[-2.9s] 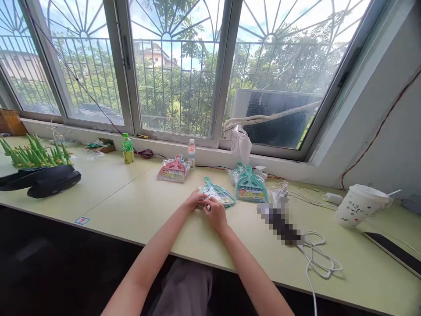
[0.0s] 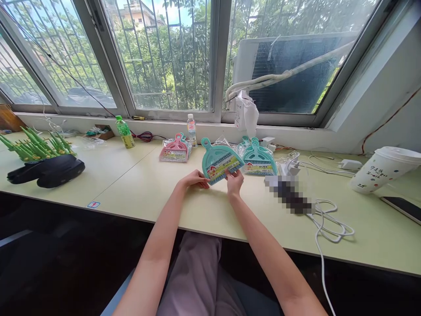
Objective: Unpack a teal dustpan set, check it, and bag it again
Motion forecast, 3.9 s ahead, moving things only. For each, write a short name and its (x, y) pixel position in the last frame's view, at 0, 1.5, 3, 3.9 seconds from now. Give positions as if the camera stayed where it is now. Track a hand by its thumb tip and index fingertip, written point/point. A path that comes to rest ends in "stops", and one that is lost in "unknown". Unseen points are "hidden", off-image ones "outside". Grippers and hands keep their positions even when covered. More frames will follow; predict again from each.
teal dustpan: (220, 161) (216, 167) (211, 164) (214, 160)
small teal hand brush: (220, 162) (217, 168) (212, 165) (215, 160)
clear plastic bag: (222, 157) (216, 161) (176, 173) (176, 173)
left hand: (212, 181)/(209, 185) (198, 161)/(198, 168) (199, 174)/(202, 169) (204, 171)/(203, 164)
right hand: (226, 169)/(229, 168) (223, 171)/(227, 171) (220, 174)/(219, 173) (214, 165)/(217, 158)

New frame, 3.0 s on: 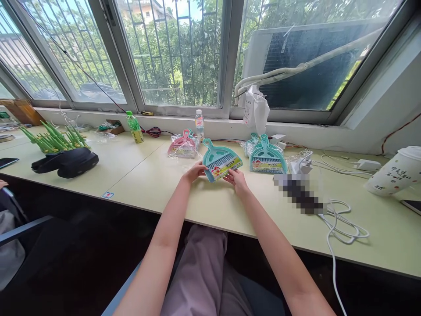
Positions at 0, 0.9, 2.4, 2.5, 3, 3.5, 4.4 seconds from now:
teal dustpan: (219, 160) (222, 156) (207, 163) (210, 164) (215, 175) (214, 175) (228, 180)
small teal hand brush: (220, 161) (224, 156) (225, 166) (225, 175) (234, 181) (231, 181) (225, 183)
left hand: (207, 169)/(210, 164) (212, 166)/(211, 159) (196, 157)/(201, 161) (201, 160)/(205, 164) (205, 166)/(207, 171) (205, 165)/(206, 170) (204, 170)/(210, 162)
right hand: (228, 170)/(227, 169) (223, 160)/(226, 154) (227, 154)/(230, 160) (221, 161)/(226, 168) (232, 171)/(238, 174) (231, 171)/(237, 173) (221, 172)/(223, 172)

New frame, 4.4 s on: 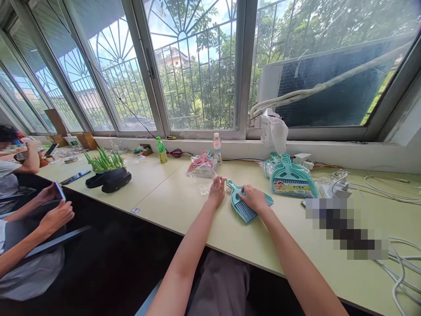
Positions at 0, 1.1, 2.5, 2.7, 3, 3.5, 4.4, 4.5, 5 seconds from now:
teal dustpan: (249, 202) (247, 202) (244, 188) (232, 176) (221, 174) (225, 174) (237, 178) (237, 178) (233, 175)
small teal hand brush: (245, 205) (247, 204) (243, 191) (234, 178) (222, 174) (226, 175) (237, 180) (237, 180) (234, 177)
colorful paper label card: hidden hidden hidden (247, 195) (238, 189) (255, 187) (243, 201) (243, 202) (247, 205)
left hand: (223, 189)/(228, 182) (229, 186)/(233, 185) (241, 190)/(242, 184) (227, 179)/(227, 176) (220, 178)/(218, 177) (222, 180)/(220, 174) (233, 182)/(231, 176) (233, 183)/(231, 176) (230, 183)/(225, 173)
right hand: (240, 193)/(243, 192) (237, 189)/(238, 191) (255, 182)/(253, 180) (259, 185)/(260, 178) (241, 194)/(240, 189) (257, 183)/(257, 186) (241, 188)/(240, 172) (242, 191)/(240, 172) (255, 184)/(252, 179)

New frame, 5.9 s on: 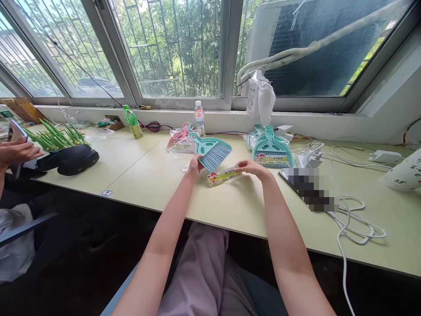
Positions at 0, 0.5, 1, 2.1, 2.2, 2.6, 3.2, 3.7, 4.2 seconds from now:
teal dustpan: (212, 151) (223, 156) (226, 155) (219, 149) (219, 149) (220, 150) (225, 150) (232, 152) (235, 150)
small teal hand brush: (213, 153) (223, 157) (226, 155) (220, 149) (220, 149) (221, 150) (225, 150) (232, 152) (235, 150)
colorful paper label card: (224, 176) (228, 165) (229, 162) (224, 155) (224, 155) (225, 156) (231, 156) (236, 158) (239, 155)
left hand: (204, 155)/(204, 151) (216, 169)/(216, 155) (218, 162)/(219, 151) (209, 155)/(212, 150) (209, 157)/(211, 152) (213, 162)/(212, 150) (220, 165)/(214, 149) (224, 164)/(219, 157) (230, 170)/(229, 170)
right hand: (233, 171)/(234, 170) (234, 154)/(235, 155) (238, 152)/(236, 153) (224, 157)/(228, 155) (224, 158)/(228, 155) (224, 158)/(228, 155) (227, 159)/(232, 158) (233, 159)/(237, 158) (234, 158)/(239, 159)

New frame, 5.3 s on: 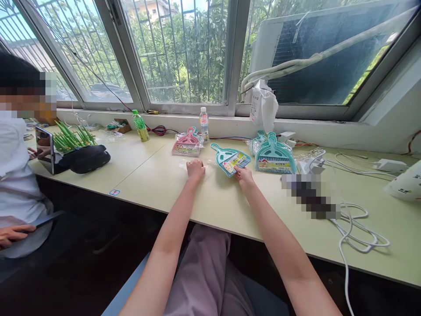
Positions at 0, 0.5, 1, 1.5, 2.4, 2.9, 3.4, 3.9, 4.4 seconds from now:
teal dustpan: (230, 160) (216, 161) (218, 162) (225, 155) (223, 158) (227, 152) (232, 151) (227, 152) (232, 152)
small teal hand brush: (230, 160) (216, 161) (218, 162) (225, 155) (223, 158) (227, 153) (232, 152) (228, 153) (232, 154)
colorful paper label card: (236, 163) (221, 163) (222, 164) (229, 159) (225, 162) (231, 158) (235, 157) (231, 161) (233, 163)
clear plastic bag: (194, 164) (187, 151) (203, 149) (201, 143) (209, 149) (222, 146) (230, 147) (229, 148) (235, 147)
left hand: (204, 167)/(202, 166) (186, 156)/(187, 153) (201, 155)/(203, 155) (188, 154)/(181, 155) (209, 161)/(213, 147) (205, 152)/(190, 147) (221, 158)/(226, 159) (222, 160)/(216, 151) (224, 160)/(219, 149)
right hand: (234, 167)/(237, 165) (222, 168)/(226, 163) (223, 167)/(227, 163) (226, 162)/(232, 160) (223, 165)/(228, 161) (228, 162)/(234, 160) (231, 160)/(237, 160) (228, 163)/(232, 159) (241, 158)/(242, 158)

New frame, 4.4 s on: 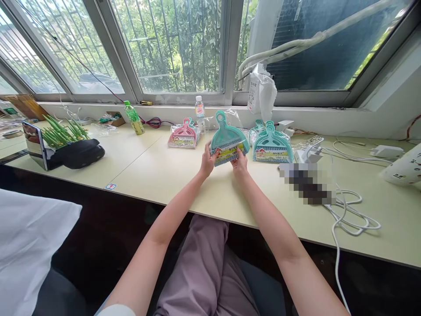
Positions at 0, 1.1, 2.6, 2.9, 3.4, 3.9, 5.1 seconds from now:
left hand: (220, 150)/(215, 139) (219, 147)/(209, 135) (222, 151)/(219, 147) (223, 153)/(219, 148) (225, 155)/(219, 149) (225, 154)/(219, 146) (222, 153)/(223, 148)

